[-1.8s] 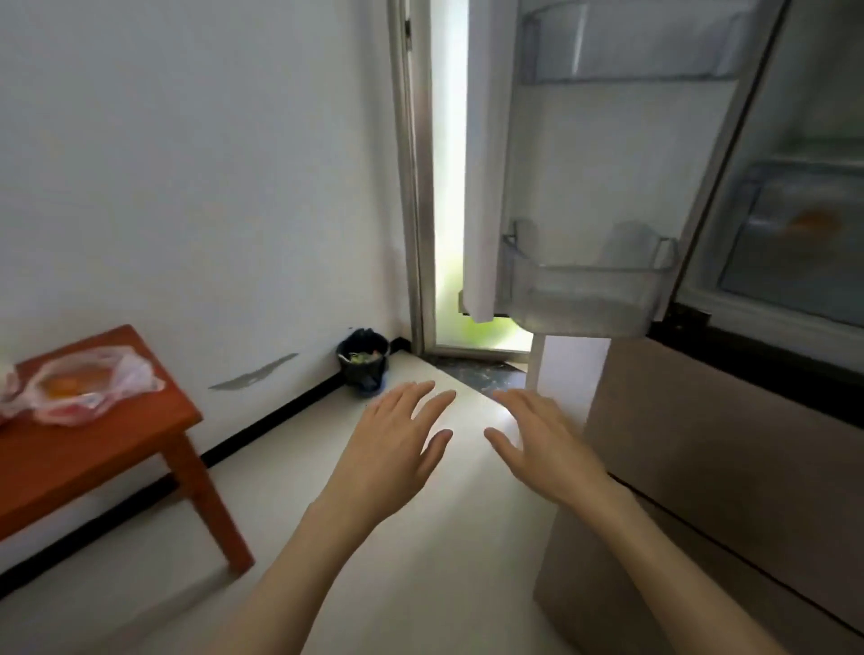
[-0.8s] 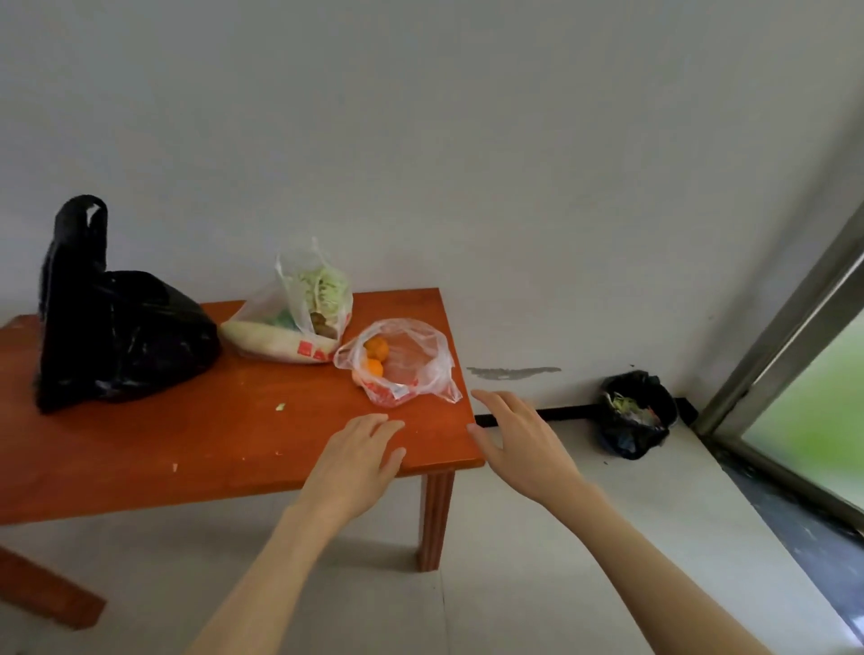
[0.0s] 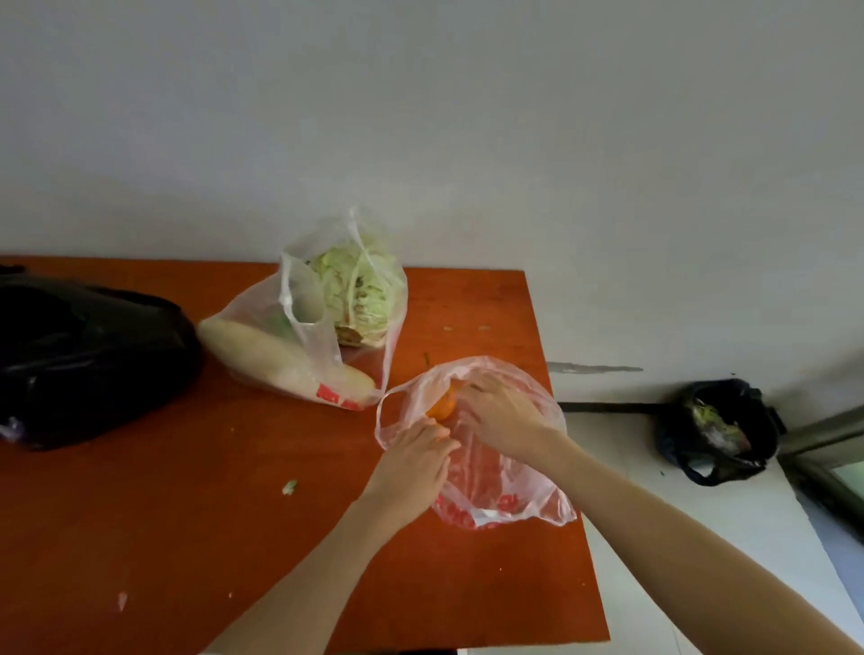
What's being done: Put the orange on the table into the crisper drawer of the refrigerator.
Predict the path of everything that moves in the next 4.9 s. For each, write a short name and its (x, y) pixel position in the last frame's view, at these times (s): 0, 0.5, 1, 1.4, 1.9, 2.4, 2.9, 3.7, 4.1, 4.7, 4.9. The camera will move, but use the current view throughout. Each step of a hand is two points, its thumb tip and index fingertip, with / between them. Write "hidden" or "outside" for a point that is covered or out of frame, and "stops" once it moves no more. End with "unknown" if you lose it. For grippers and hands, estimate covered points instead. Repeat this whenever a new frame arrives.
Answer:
small bright orange: (434, 448) (433, 447) (435, 407) (501, 443) outside hidden hidden hidden hidden hidden hidden
larger darker orange: (444, 401) (431, 400) (490, 372) (618, 465) hidden hidden hidden hidden hidden hidden hidden
left hand: (451, 448)/(463, 430) (447, 458)/(438, 408) (460, 420)/(442, 376) (528, 472)/(523, 401) outside unknown
right hand: (462, 403)/(446, 391) (440, 417)/(414, 376) (479, 394)/(476, 342) (579, 473)/(626, 407) outside unknown

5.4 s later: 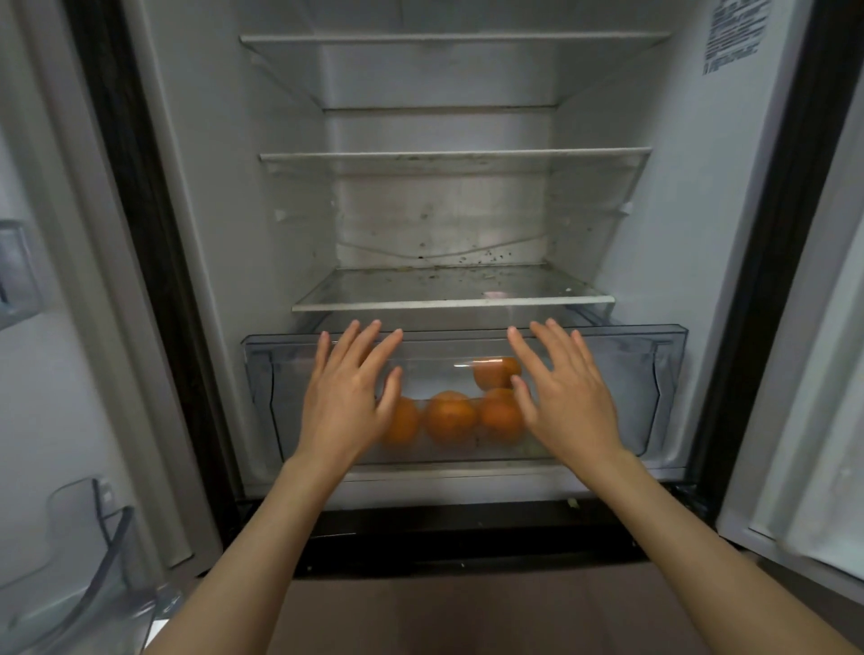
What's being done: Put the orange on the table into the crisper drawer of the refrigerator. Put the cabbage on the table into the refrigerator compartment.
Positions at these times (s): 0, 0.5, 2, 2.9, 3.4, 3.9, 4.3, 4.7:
clear crisper drawer: (462, 396) (461, 362) (463, 430) hidden hidden hidden hidden hidden
left hand: (398, 367)/(396, 329) (411, 342)/(405, 302) outside unknown
right hand: (518, 374)/(517, 331) (507, 347)/(502, 301) outside unknown

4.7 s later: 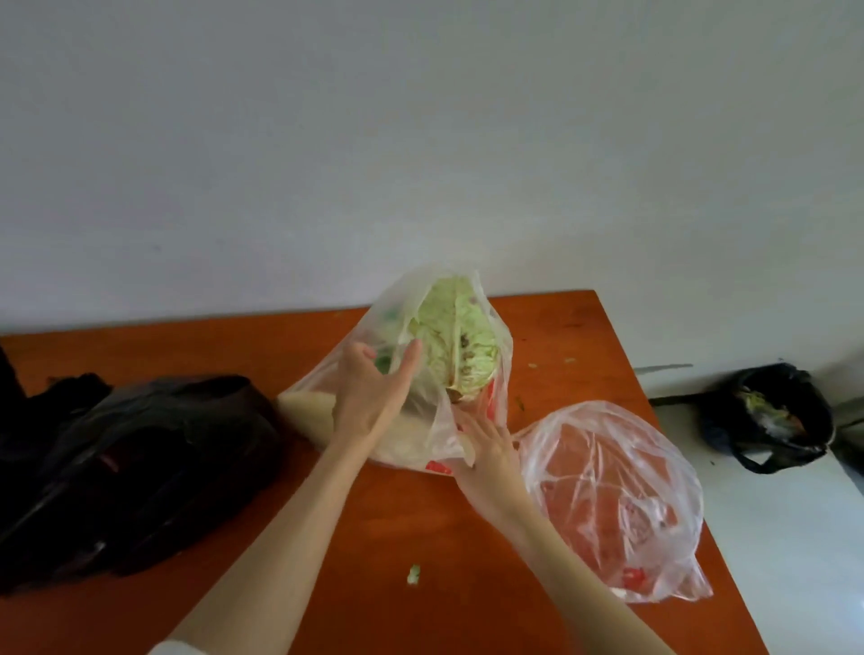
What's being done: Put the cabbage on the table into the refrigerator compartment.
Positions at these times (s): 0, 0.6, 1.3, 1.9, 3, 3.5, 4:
green cabbage: (455, 338) (455, 338) (455, 338) (455, 338) (452, 333) (459, 347) (465, 354)
clear plastic bag with green and red print: (405, 378) (409, 388) (418, 389) (417, 385) (429, 392) (416, 396) (416, 396)
left hand: (418, 338)/(382, 355) (346, 366)/(355, 386) (392, 299)/(376, 279) (414, 263)/(413, 267) (458, 272)/(438, 283) (460, 295)/(429, 298) (476, 301)/(426, 310)
right hand: (440, 436)/(446, 404) (476, 462)/(472, 467) (526, 324)/(538, 319) (491, 335)/(488, 333) (510, 336)/(496, 363) (516, 338)/(470, 373) (509, 343)/(474, 364)

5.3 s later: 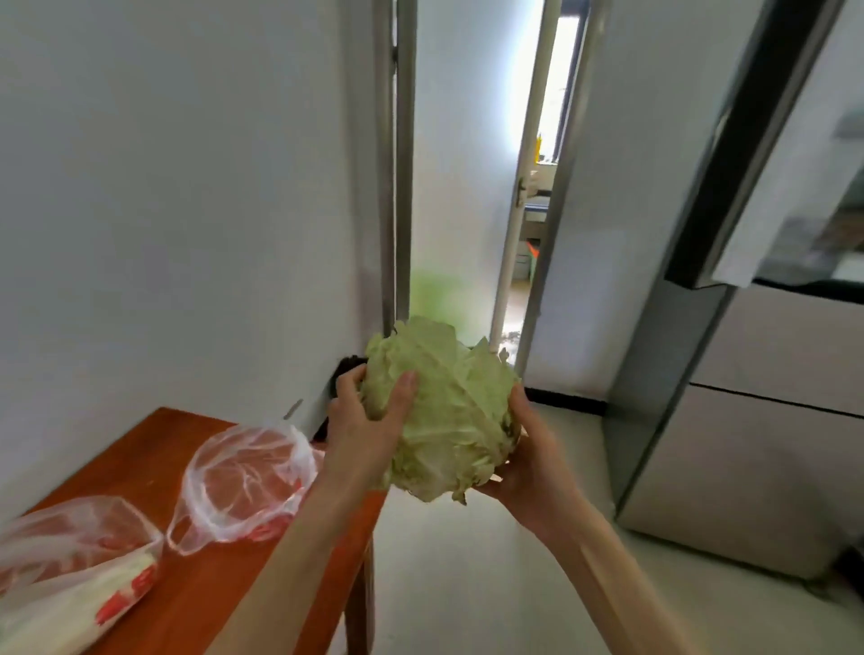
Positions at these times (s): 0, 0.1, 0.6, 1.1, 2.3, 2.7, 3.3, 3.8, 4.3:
green cabbage: (439, 409) (545, 416) outside outside outside outside outside outside outside
left hand: (416, 367)/(376, 357) (528, 369)/(469, 353) outside outside outside outside outside outside outside
right hand: (506, 391)/(470, 399) (616, 405)/(567, 409) outside outside outside outside outside outside outside

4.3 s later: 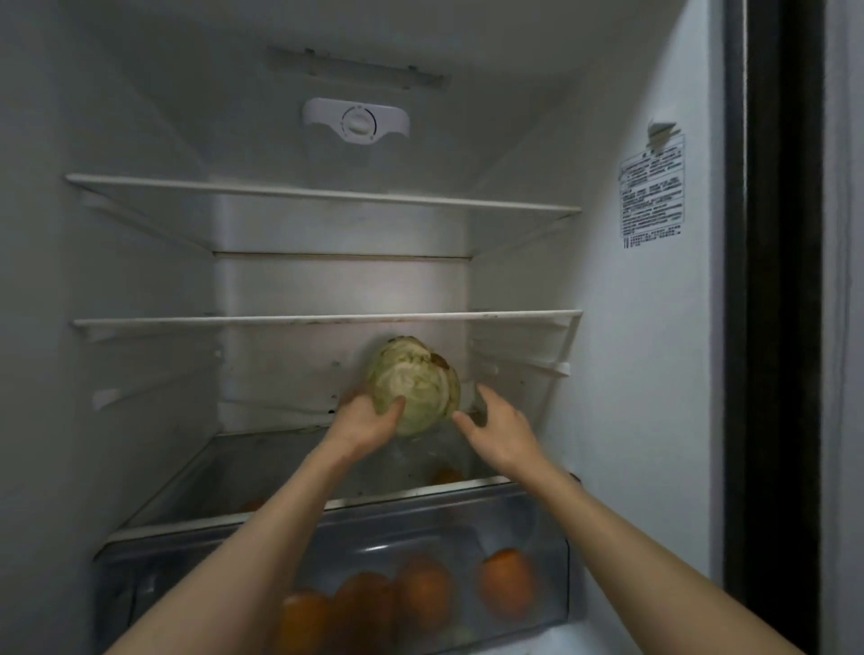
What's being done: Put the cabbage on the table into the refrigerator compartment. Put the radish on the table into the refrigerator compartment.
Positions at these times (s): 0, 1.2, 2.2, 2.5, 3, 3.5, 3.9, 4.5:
green cabbage: (412, 386) (415, 411) stops

